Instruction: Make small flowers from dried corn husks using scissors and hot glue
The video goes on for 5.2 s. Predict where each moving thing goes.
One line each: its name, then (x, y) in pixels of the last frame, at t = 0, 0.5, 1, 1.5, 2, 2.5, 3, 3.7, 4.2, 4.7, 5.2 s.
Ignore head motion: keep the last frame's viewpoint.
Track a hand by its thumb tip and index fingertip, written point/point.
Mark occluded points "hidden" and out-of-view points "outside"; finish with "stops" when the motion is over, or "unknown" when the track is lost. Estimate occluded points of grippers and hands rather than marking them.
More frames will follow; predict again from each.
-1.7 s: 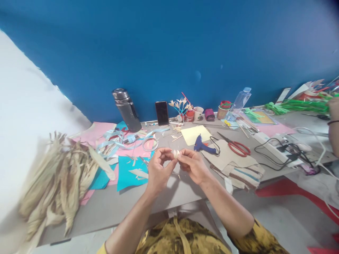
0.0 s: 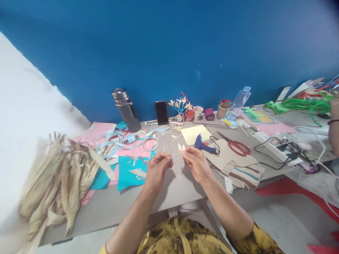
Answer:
folded corn husk piece: (182, 149) (182, 145) (177, 144) (173, 156) (173, 163) stops
small corn husk flower: hidden hidden hidden (172, 135) (171, 131) (147, 147) (143, 150) (160, 142) (164, 144) (166, 146) (167, 149)
left hand: (172, 157)/(170, 159) (151, 158)/(152, 160) (152, 137)/(150, 145) (169, 135)/(171, 137) (169, 134)/(170, 135) (147, 152)/(145, 157) (142, 153)/(141, 159) (161, 146)/(159, 151) (165, 149)/(165, 150) (167, 151)/(168, 155) (166, 152)/(167, 158)
right hand: (181, 151)/(185, 156) (184, 147)/(185, 152) (179, 146)/(180, 150) (177, 153)/(178, 158) (176, 155)/(178, 159) (186, 127)/(186, 129) unknown

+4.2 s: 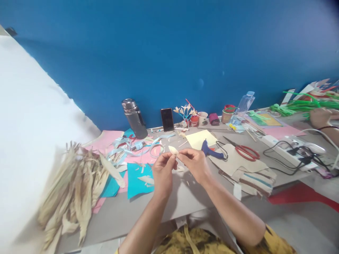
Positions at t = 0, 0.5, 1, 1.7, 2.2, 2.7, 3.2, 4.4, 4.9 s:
small corn husk flower: (173, 150) (175, 153) (176, 155) (175, 157) (175, 156) (176, 157) (176, 157) (175, 158) (169, 157)
left hand: (175, 155)/(174, 157) (176, 157)/(177, 161) (175, 158)/(177, 164) (175, 159)/(178, 163) (175, 159)/(175, 164) (177, 162)/(176, 166) (177, 162)/(177, 165) (178, 163)/(176, 166) (171, 161)/(170, 165)
right hand: (177, 155)/(177, 157) (179, 157)/(180, 160) (179, 155)/(183, 162) (179, 156)/(182, 163) (178, 158)/(181, 165) (179, 158)/(182, 165) (180, 157)/(181, 166) (179, 160)/(180, 164) (186, 156)/(187, 158)

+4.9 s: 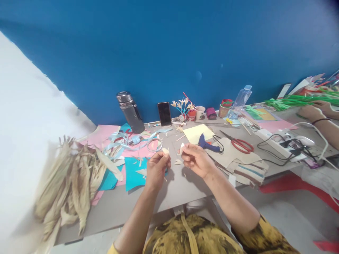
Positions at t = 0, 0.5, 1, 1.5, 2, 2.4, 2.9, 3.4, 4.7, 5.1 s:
folded corn husk piece: (178, 162) (178, 162) (178, 162) (178, 162) (178, 162) (178, 162) (178, 162) (177, 162) (174, 157) (173, 158)
small corn husk flower: (166, 151) (176, 157) (182, 163) (176, 156) (174, 160) (170, 176) (170, 169) (170, 168) (169, 160) (168, 159)
left hand: (168, 154)/(168, 158) (178, 161)/(175, 166) (184, 166)/(180, 170) (178, 160)/(176, 164) (175, 165)/(173, 168) (170, 180)/(169, 185) (171, 173)/(168, 179) (169, 170)/(168, 174) (171, 164)/(169, 167) (169, 163)/(168, 167)
right hand: (183, 149)/(184, 152) (186, 163)/(183, 163) (188, 159)/(185, 157) (179, 160)/(180, 162) (176, 164)/(178, 169) (171, 179)/(174, 186) (181, 170)/(180, 171) (181, 163)/(182, 164) (174, 162)/(176, 165) (173, 164)/(175, 165)

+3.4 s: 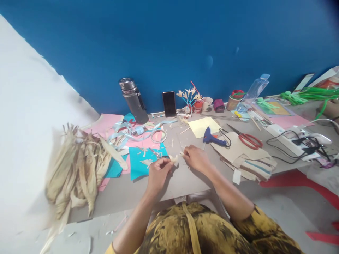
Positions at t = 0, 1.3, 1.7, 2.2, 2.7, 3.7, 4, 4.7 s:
folded corn husk piece: (182, 154) (179, 150) (178, 151) (178, 168) (176, 164) stops
small corn husk flower: (174, 160) (174, 152) (173, 151) (175, 156) (177, 161) (204, 149) (200, 155) (193, 140)
left hand: (173, 162)/(172, 166) (176, 156)/(174, 159) (174, 156)/(173, 159) (176, 160)/(174, 162) (176, 166)/(175, 168) (174, 159)/(174, 160) (161, 143)/(161, 149) (179, 137)/(175, 138)
right hand: (185, 155)/(185, 157) (179, 155)/(181, 157) (178, 157)/(180, 158) (178, 160)/(179, 163) (178, 165)/(179, 168) (205, 153)/(206, 155) (201, 159)/(202, 162) (193, 144)/(193, 149)

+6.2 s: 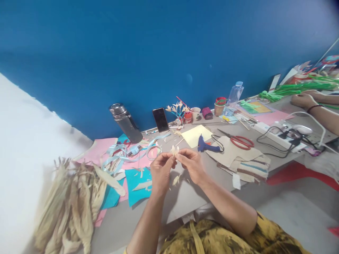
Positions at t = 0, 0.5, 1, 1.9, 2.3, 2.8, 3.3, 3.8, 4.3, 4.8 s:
blue hot glue gun: (206, 146) (206, 146) (206, 146) (206, 146) (206, 146) (206, 146) (206, 146) (202, 143) (200, 142) (208, 134)
small corn husk flower: (175, 151) (172, 149) (172, 149) (178, 151) (180, 149) (181, 152) (178, 154) (174, 142) (175, 140) (191, 139)
left hand: (175, 157)/(173, 159) (171, 155)/(170, 157) (172, 155)/(173, 157) (179, 156)/(178, 162) (178, 156)/(177, 160) (172, 160)/(170, 163) (180, 157)/(176, 163) (178, 144)/(173, 146) (178, 142)/(175, 144) (192, 139)/(190, 139)
right hand: (176, 155)/(176, 158) (172, 155)/(173, 157) (173, 153)/(173, 154) (180, 154)/(182, 159) (181, 151)/(183, 157) (182, 155)/(185, 160) (183, 158)/(183, 162) (207, 147)/(205, 145) (207, 147)/(203, 143) (210, 140)/(207, 140)

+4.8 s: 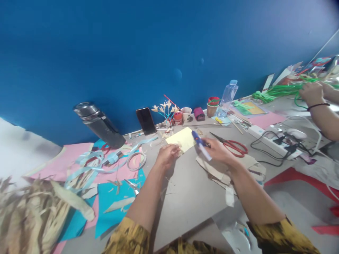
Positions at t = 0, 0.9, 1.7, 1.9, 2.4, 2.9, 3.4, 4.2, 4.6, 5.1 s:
blue hot glue gun: (199, 140) (195, 152) (196, 152) (195, 152) (195, 150) (195, 149) (188, 163) stops
small corn husk flower: (179, 147) (172, 147) (173, 147) (173, 147) (172, 147) (161, 146) (160, 157) (184, 159) (182, 156) (156, 164)
small corn husk petal: hidden hidden hidden hidden hidden hidden hidden (167, 178) (163, 176) (154, 174)
left hand: (180, 147)/(178, 147) (175, 146)/(173, 150) (175, 147)/(173, 150) (175, 147)/(173, 150) (173, 147)/(172, 148) (161, 148)/(160, 148) (160, 161)/(160, 163) (163, 178)/(167, 178) (160, 169)/(157, 170) (154, 174)/(148, 167)
right hand: (200, 148)/(197, 147) (197, 159)/(195, 159) (197, 158)/(197, 162) (197, 158)/(199, 163) unknown

